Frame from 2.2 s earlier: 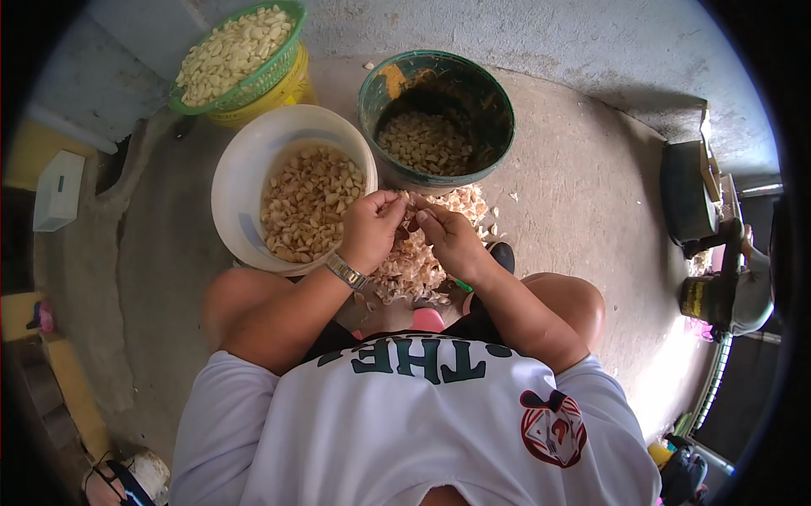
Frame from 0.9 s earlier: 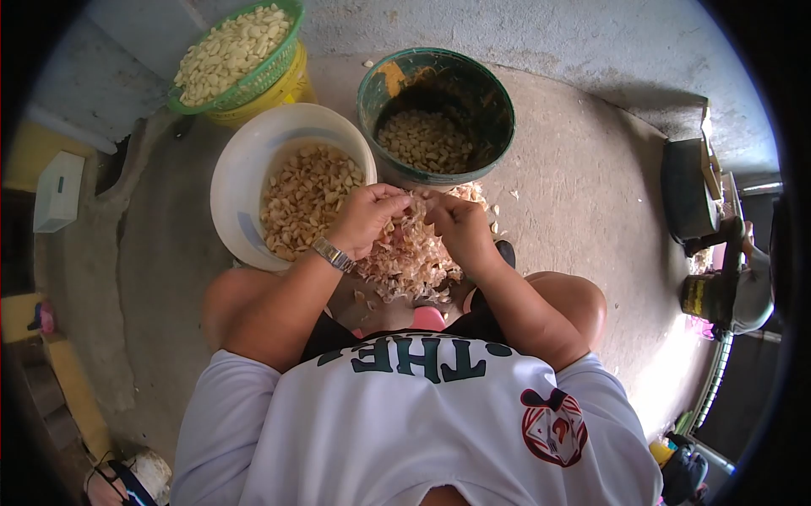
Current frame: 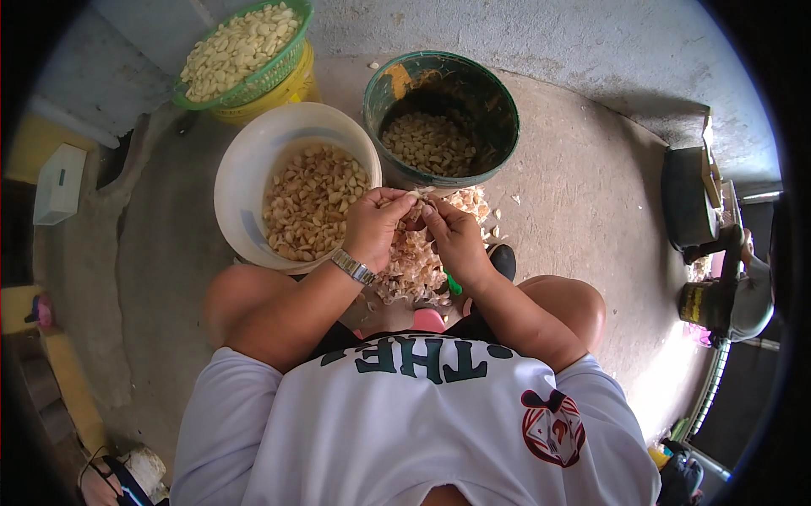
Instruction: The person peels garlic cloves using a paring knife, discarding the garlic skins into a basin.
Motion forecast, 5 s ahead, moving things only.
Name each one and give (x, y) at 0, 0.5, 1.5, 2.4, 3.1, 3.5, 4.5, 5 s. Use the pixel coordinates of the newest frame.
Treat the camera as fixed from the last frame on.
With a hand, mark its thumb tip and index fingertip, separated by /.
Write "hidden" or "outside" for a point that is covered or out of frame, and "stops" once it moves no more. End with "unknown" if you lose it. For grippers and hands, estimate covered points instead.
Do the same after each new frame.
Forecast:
green-handled paring knife: (451, 278) (453, 254) (455, 257) (464, 226) (464, 251) (478, 244) (464, 225) (460, 211)
garlic clove: (417, 197) (421, 196) (426, 201) (420, 206) (435, 232) (454, 229) (433, 214) (428, 216)
handful of unpeeled garlic cloves: hidden hidden (392, 230) (397, 233) (407, 259) (427, 253) (404, 244) (395, 248)
left hand: (411, 197)/(405, 198) (409, 198)/(409, 198) (412, 204)/(417, 201) (413, 201)/(411, 199) (427, 229)/(426, 225) (444, 218)/(441, 221) (420, 212)/(434, 221) (416, 227)/(426, 224)
right hand: (426, 210)/(420, 198) (430, 209)/(420, 203) (441, 201)/(430, 212) (437, 208)/(449, 209) (434, 238)/(438, 232) (459, 245)/(463, 229) (445, 233)/(444, 218) (437, 217)/(433, 205)

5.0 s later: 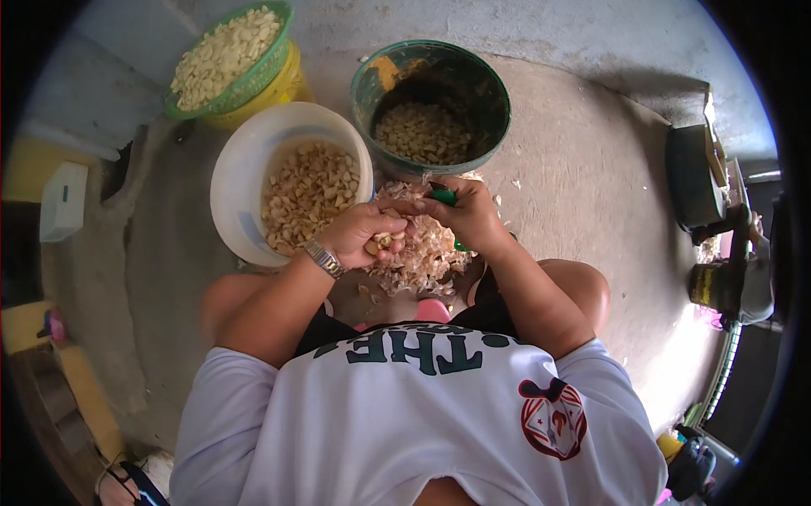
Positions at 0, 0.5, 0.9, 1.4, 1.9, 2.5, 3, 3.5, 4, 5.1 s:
green-handled paring knife: (445, 199) (434, 209) (449, 232) (454, 235) (455, 246) (454, 238) (441, 238) (441, 243) (455, 261) (458, 258)
garlic clove: (413, 206) (405, 202) (410, 192) (406, 189) (407, 184) (410, 185) (403, 180) (403, 181) (407, 184) (415, 208)
handful of unpeeled garlic cloves: (381, 240) (380, 233) (385, 224) hidden hidden (391, 221) (388, 218) (391, 217) hidden (394, 238)
left hand: (401, 218)/(412, 214) (398, 205)/(403, 202) (402, 201)/(402, 193) (404, 200)/(405, 192) (403, 196)/(403, 193) (404, 193)/(408, 189) (399, 187)/(401, 182) (403, 189)/(402, 184) (408, 193)/(409, 184) (415, 216)/(416, 205)
right hand: (421, 206)/(417, 194) (419, 214)/(412, 204) (428, 189)/(418, 200) (425, 197)/(423, 212) (422, 199)/(420, 204) (431, 187)/(422, 192) (426, 190)/(416, 205) (422, 193)/(414, 206) (430, 190)/(421, 199) (443, 209)/(426, 211)

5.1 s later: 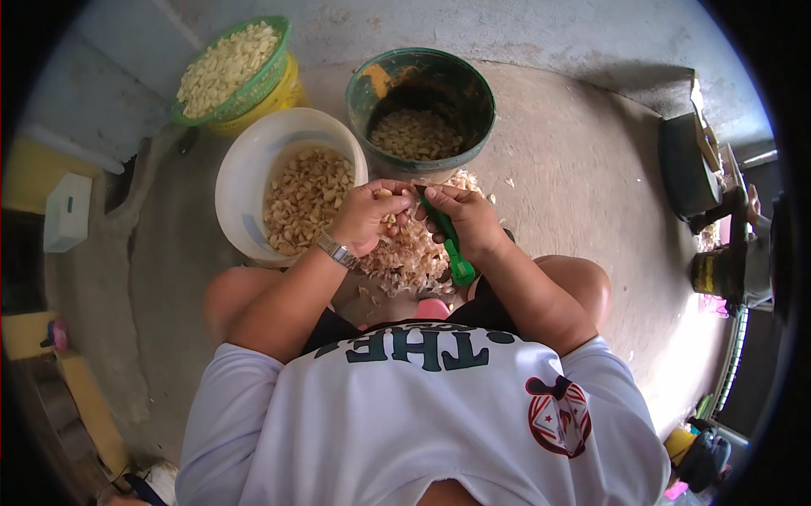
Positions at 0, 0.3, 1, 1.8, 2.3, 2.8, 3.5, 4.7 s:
green-handled paring knife: (447, 235) (456, 243) (484, 281) (505, 242) (516, 263) (455, 237) (442, 262) hidden
garlic clove: (405, 192) (413, 203) (426, 217) (428, 153) hidden hidden hidden hidden
garlic clove: hidden hidden hidden hidden hidden (414, 229) (397, 207) (408, 208)
handful of unpeeled garlic cloves: (387, 221) (391, 232) (403, 245) (395, 231) (390, 224) (388, 249) (381, 237) hidden
left hand: (405, 199)/(407, 190) (409, 206)/(412, 198) (419, 217)/(421, 208) (422, 151)/(423, 156) (401, 201)/(413, 199) (399, 221)/(411, 220) (393, 211)/(394, 206) (407, 212)/(405, 209)
right hand: (430, 189)/(416, 193) (442, 198)/(427, 202) (445, 233)/(433, 213) (499, 193)/(479, 188) (486, 199)/(482, 210) (430, 234)/(432, 227) (419, 216)/(414, 236) (420, 218)/(417, 215)

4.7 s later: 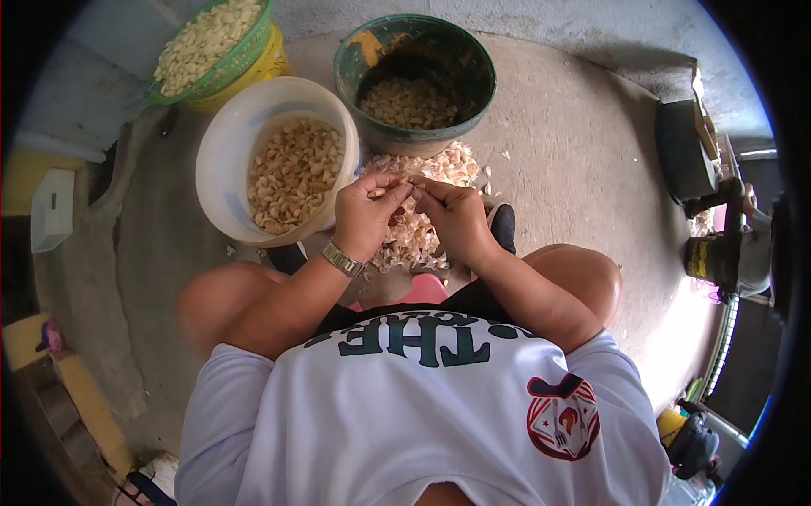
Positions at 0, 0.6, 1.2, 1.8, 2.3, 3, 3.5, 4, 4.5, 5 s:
green-handled paring knife: hidden (465, 258) (463, 245) (456, 237) (448, 231) (459, 241) (466, 247) (490, 215) (493, 235) (466, 135)
garlic clove: (405, 181) (407, 183) (405, 182) (403, 178) (405, 179) (404, 180) (407, 183) (421, 168) (422, 144) (423, 143)
handful of unpeeled garlic cloves: hidden hidden (382, 218) (387, 217) (376, 215) (378, 215) (383, 213) (391, 171) (394, 152) (401, 148)
left hand: (405, 186)/(402, 182) (402, 186)/(404, 187) (394, 182)/(401, 182) (392, 177)/(402, 176) (391, 179)/(398, 181) (394, 178)/(395, 176) (402, 189)/(404, 176) (418, 176)/(420, 163) (422, 156)/(420, 142) (418, 157)/(419, 140)
right hand: (419, 192)/(415, 189) (419, 192)/(412, 186) (432, 179)/(424, 174) (414, 195)/(410, 182) (429, 181)/(414, 187) (419, 195)/(411, 180) (429, 186)/(421, 176) (469, 161)/(454, 155) (452, 155)/(439, 146) (447, 135)/(454, 140)

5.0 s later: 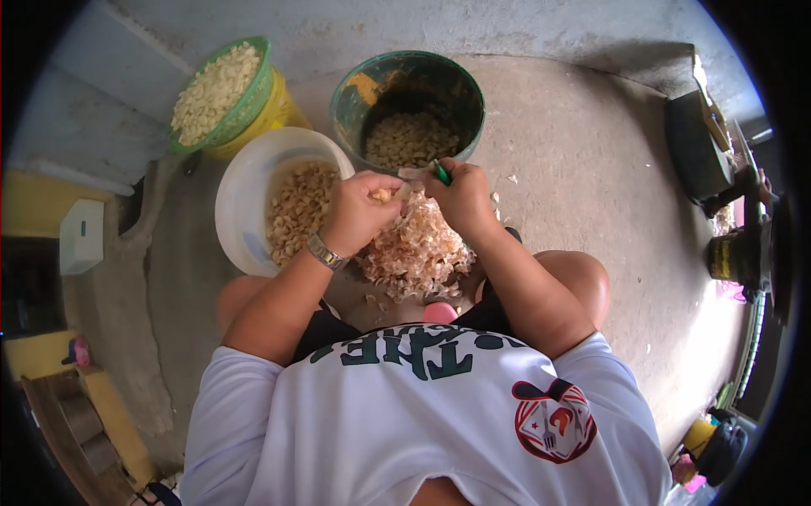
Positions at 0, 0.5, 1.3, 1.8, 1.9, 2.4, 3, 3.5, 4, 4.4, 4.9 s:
green-handled paring knife: (442, 175) (432, 186) (453, 197) (435, 212) (424, 222) (423, 247) (379, 194) (417, 233) (422, 241) (426, 248) (426, 253)
garlic clove: (400, 188) (379, 139) (409, 135) hidden hidden hidden hidden hidden hidden hidden hidden
garlic clove: hidden hidden hidden (371, 170) (370, 189) (364, 192) (362, 187) (365, 187) (372, 187) (366, 179) (367, 179)
handful of unpeeled garlic cloves: (380, 195) (381, 183) (383, 165) (355, 192) (356, 212) (353, 219) (351, 220) (344, 197) (353, 221) stops
left hand: (397, 201)/(397, 186) (380, 145)/(375, 140) (404, 140)/(403, 136) (364, 168)/(377, 157) (364, 189)/(375, 178) (358, 193)/(360, 186) (361, 192)/(360, 183) (366, 193)/(362, 185) (366, 190)/(367, 187) (357, 184)/(356, 182) (362, 186)/(358, 186)
right hand: (423, 178)/(432, 180) (414, 191)/(428, 193) (429, 167)/(432, 171) (408, 179)/(411, 187) (392, 193)/(397, 201) (386, 196)/(382, 203) (379, 199)/(375, 191) (386, 192)/(380, 200) (386, 189)/(384, 184) (379, 193)/(375, 176) (376, 198)/(375, 189)

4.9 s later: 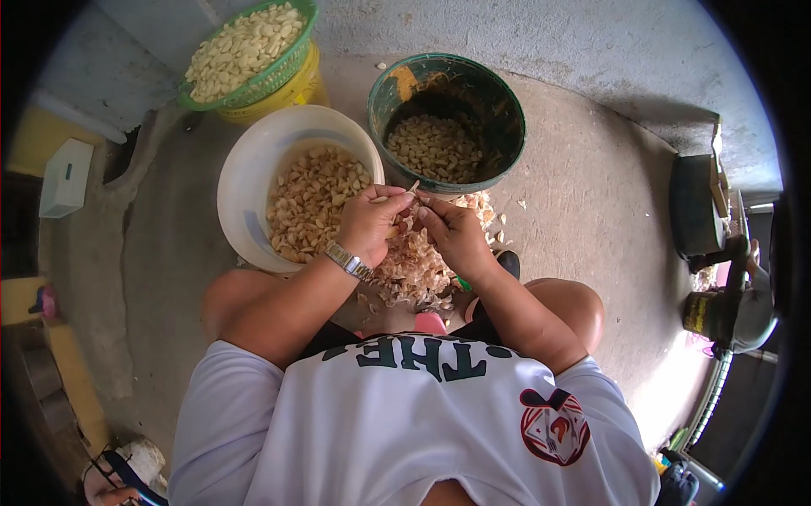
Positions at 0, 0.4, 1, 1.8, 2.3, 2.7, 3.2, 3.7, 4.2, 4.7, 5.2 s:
green-handled paring knife: (461, 280) (452, 249) (466, 276) (468, 278) (438, 217) (475, 253) (468, 260) (461, 266) (454, 269) (466, 287) (463, 280)
garlic clove: (413, 190) (416, 192) (423, 194) (423, 199) (423, 204) (420, 206) hidden hidden hidden hidden hidden
garlic clove: hidden hidden hidden hidden hidden hidden hidden (399, 201) (411, 202) (413, 202) (418, 199)
handful of unpeeled garlic cloves: (389, 227) (389, 226) (391, 230) (390, 228) (390, 235) (393, 237) (394, 171) (377, 231) (390, 235) stops
left hand: (407, 196)/(402, 194) (406, 192)/(409, 191) (413, 201)/(419, 195) (410, 197)/(417, 195) (416, 208)/(421, 200) (416, 216)/(432, 197) (407, 126)/(414, 141) (396, 200)/(406, 199) (409, 204)/(414, 204) (407, 199)/(408, 198) (418, 207)/(422, 201)
right hand: (422, 213)/(417, 201) (438, 199)/(425, 208) (432, 210)/(427, 205) (432, 220)/(423, 206) (429, 222)/(427, 206) (468, 201)/(452, 199) (460, 220)/(462, 223) (435, 218)/(433, 223) (423, 212)/(416, 206) (432, 219)/(420, 217) (434, 216)/(429, 204)

